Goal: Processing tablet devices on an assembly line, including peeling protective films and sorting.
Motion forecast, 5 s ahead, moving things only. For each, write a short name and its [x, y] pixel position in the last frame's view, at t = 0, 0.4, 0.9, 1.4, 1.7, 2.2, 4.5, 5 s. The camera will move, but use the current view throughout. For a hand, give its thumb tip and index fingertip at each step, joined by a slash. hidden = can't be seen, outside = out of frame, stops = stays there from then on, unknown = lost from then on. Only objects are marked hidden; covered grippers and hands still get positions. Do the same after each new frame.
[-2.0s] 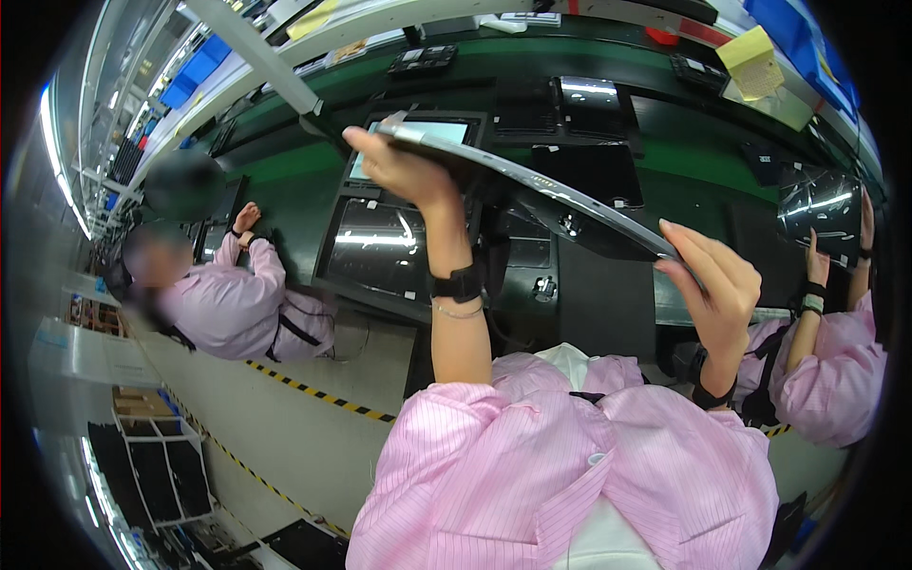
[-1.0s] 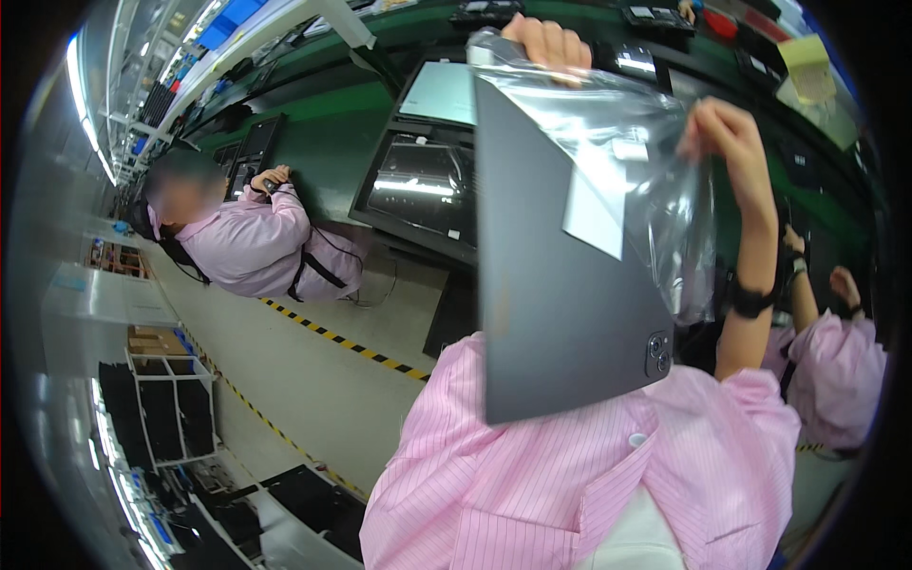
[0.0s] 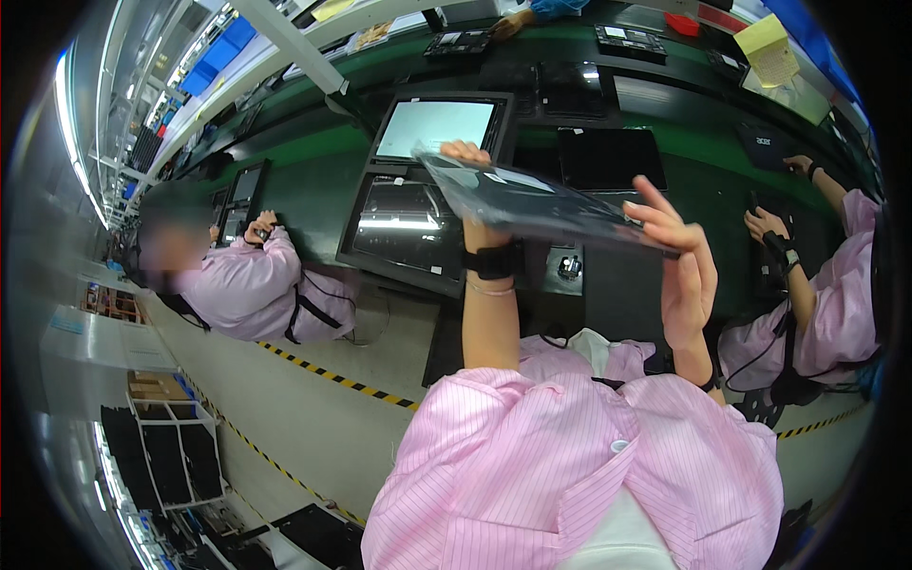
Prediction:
gray tablet with protective film: [549, 207] [548, 201] [588, 167] [623, 245] [648, 276] [635, 272] [683, 115] [615, 93]
black tablet with white tabs: [610, 157] [610, 157] [610, 157] [610, 157] [610, 157] [610, 157] [610, 111] [530, 88]
black foam sheet: [621, 278] [621, 278] [621, 278] [621, 278] [621, 278] [621, 278] [644, 105] [573, 89]
left hand: [449, 156]/[458, 159] [460, 173]/[471, 173] [485, 200]/[496, 182] [523, 219]/[555, 224] [556, 253]/[543, 217] [555, 206]/[539, 195] [645, 133]/[647, 153] [522, 258]/[530, 262]
right hand: [692, 255]/[649, 226] [670, 228]/[652, 222] [687, 209]/[678, 192] [729, 183]/[714, 191] [703, 295]/[692, 292] [683, 314]/[682, 342] [702, 164]/[704, 148] [591, 213]/[595, 198]

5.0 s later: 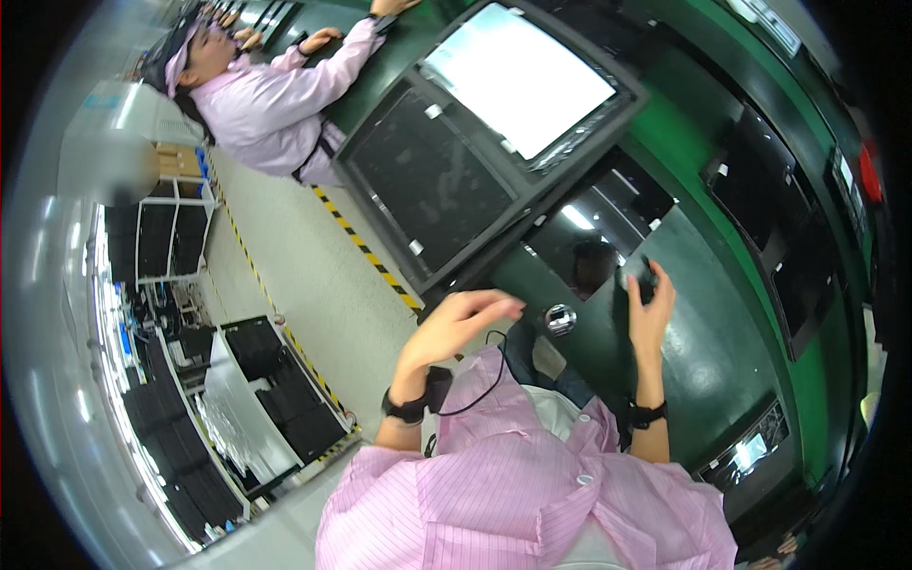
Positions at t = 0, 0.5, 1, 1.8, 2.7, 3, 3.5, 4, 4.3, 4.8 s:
black foam sheet: hidden [467, 301] [467, 301] hidden [712, 320] [718, 303] [718, 303] [718, 303] [707, 279] [759, 381]
gray tablet with protective film: [601, 225] [601, 225] [601, 225] [601, 225] [601, 225] [601, 225] [614, 209] [734, 362] [743, 435] [755, 440]
left hand: [513, 309]/[524, 307] [403, 379]/[411, 371] [437, 400]/[439, 397] [169, 433]/[135, 428] unknown
right hand: [640, 280]/[657, 267] [512, 300]/[514, 289] [466, 354]/[460, 337] [389, 378]/[382, 365] [710, 411]/[728, 411] [662, 268]/[682, 259] [641, 206]/[650, 218] [753, 410]/[762, 396] [740, 489]/[748, 477] [761, 486]/[772, 465]

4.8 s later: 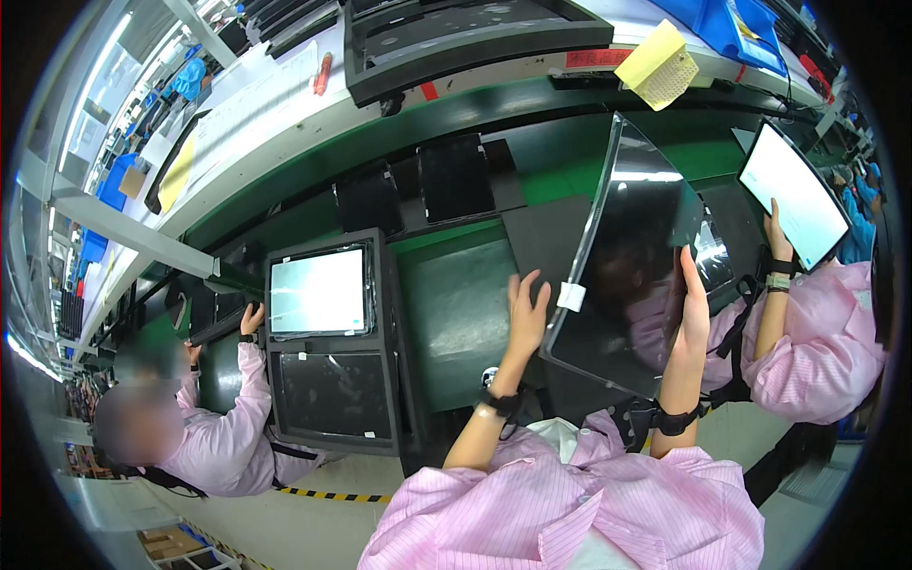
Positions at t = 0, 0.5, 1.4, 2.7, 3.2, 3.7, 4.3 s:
gray tablet with protective film: [630, 264] [542, 324] [562, 232] [566, 238] [579, 244] [583, 253] [591, 257]
left hand: [551, 294]/[540, 275] [514, 370]/[463, 262] [488, 344]/[516, 299] [509, 356]/[518, 298] [544, 392]/[527, 319] [549, 395]/[530, 326] [573, 395]/[543, 330]
right hand: [688, 255]/[676, 242] [591, 313]/[596, 291] [610, 204]/[601, 197] [616, 211]/[609, 202] [616, 223]/[606, 217] [625, 222]/[616, 215] [627, 224]/[618, 219]

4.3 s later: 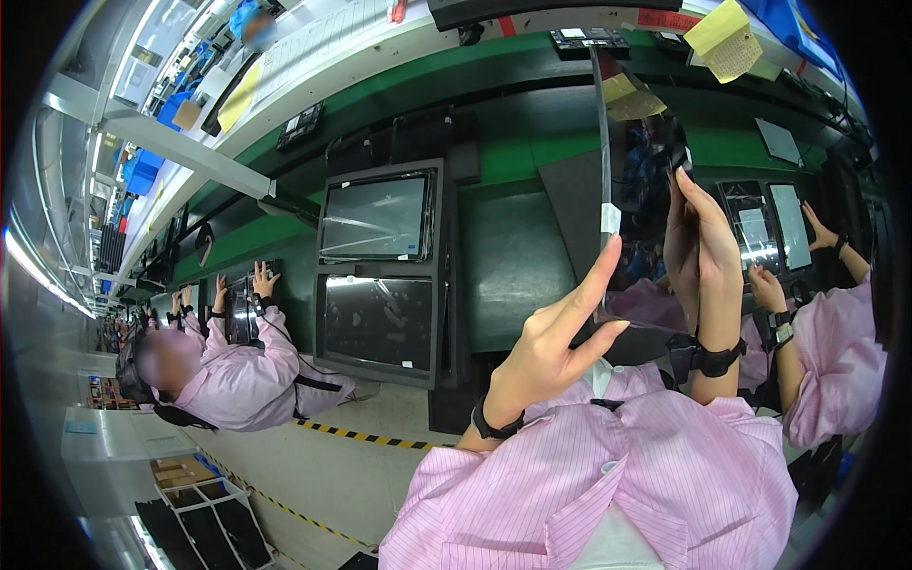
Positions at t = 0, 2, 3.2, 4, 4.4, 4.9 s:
gray tablet with protective film: [648, 197] [699, 272] [706, 266] [541, 164] [531, 181] [599, 251]
left hand: [623, 325]/[602, 244] [683, 308]/[686, 322] [689, 411]/[699, 388] [317, 128]/[408, 142] [331, 130]/[391, 154] [427, 78]/[496, 146]
right hand: [683, 176]/[675, 172] [672, 186]/[651, 231] [726, 132]/[706, 186] [641, 237]/[658, 174] [702, 261]/[679, 240] [657, 154]/[640, 178]

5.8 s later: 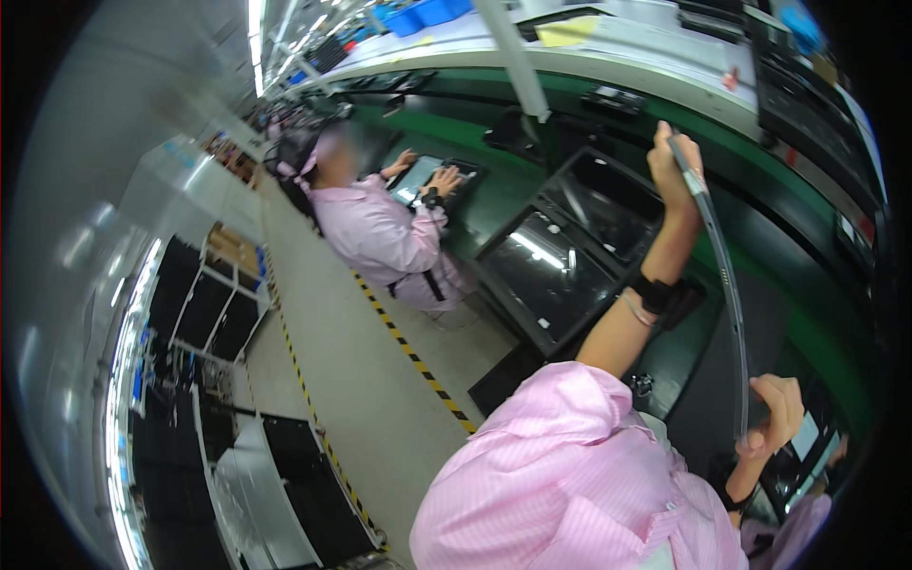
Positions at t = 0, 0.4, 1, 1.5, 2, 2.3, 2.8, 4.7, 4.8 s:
gray tablet with protective film: [727, 285] [707, 263] [746, 289] [813, 277] [767, 340] [757, 359] [753, 316] [738, 281] [738, 281]
film-covered tablet with white tabs: [606, 202] [606, 202] [606, 202] [606, 202] [606, 202] [606, 202] [606, 202] [730, 307] [729, 306]
left hand: [650, 124]/[676, 170] [619, 137]/[634, 157] [659, 225]/[663, 234] [645, 238]/[680, 255] [657, 281]/[679, 291] [608, 289]/[616, 292] [562, 296]/[568, 300] [642, 373]/[646, 372] [640, 367]/[644, 366]
right hand: [751, 434]/[759, 385] [773, 407]/[767, 391] [798, 344]/[789, 322] [822, 334]/[823, 322] [809, 335]/[799, 326] [795, 383]/[787, 375] [775, 343]/[765, 362] [754, 363]/[762, 376] [755, 363]/[761, 377]

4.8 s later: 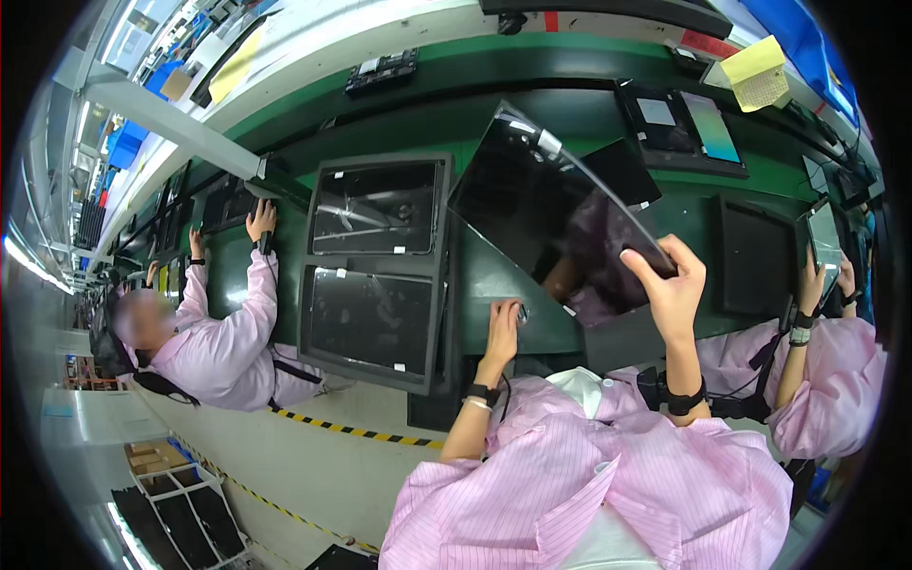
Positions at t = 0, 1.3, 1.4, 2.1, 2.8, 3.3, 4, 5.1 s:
black foam sheet: [616, 328] [616, 328] [616, 328] hidden hidden [571, 271] [571, 294] [505, 306]
film-covered tablet with white tabs: [559, 217] [602, 253] [601, 218] [627, 223] [626, 238] [681, 224] [675, 299] [590, 290]
small black and silver tool: [517, 313] hidden hidden hidden [503, 301] stops
left hand: [517, 308]/[521, 303] [542, 267]/[523, 250] [547, 252]/[529, 238] [540, 311]/[584, 298] [561, 348]/[591, 308] [636, 346]/[634, 312] [587, 389]/[608, 364] [504, 371]/[522, 292]
right hand: [629, 253]/[647, 258] [676, 185]/[706, 143] [693, 190]/[673, 167] [675, 180]/[665, 172] [672, 186]/[660, 181] [716, 209]/[703, 199] [716, 302]/[707, 291] [666, 279]/[659, 270]

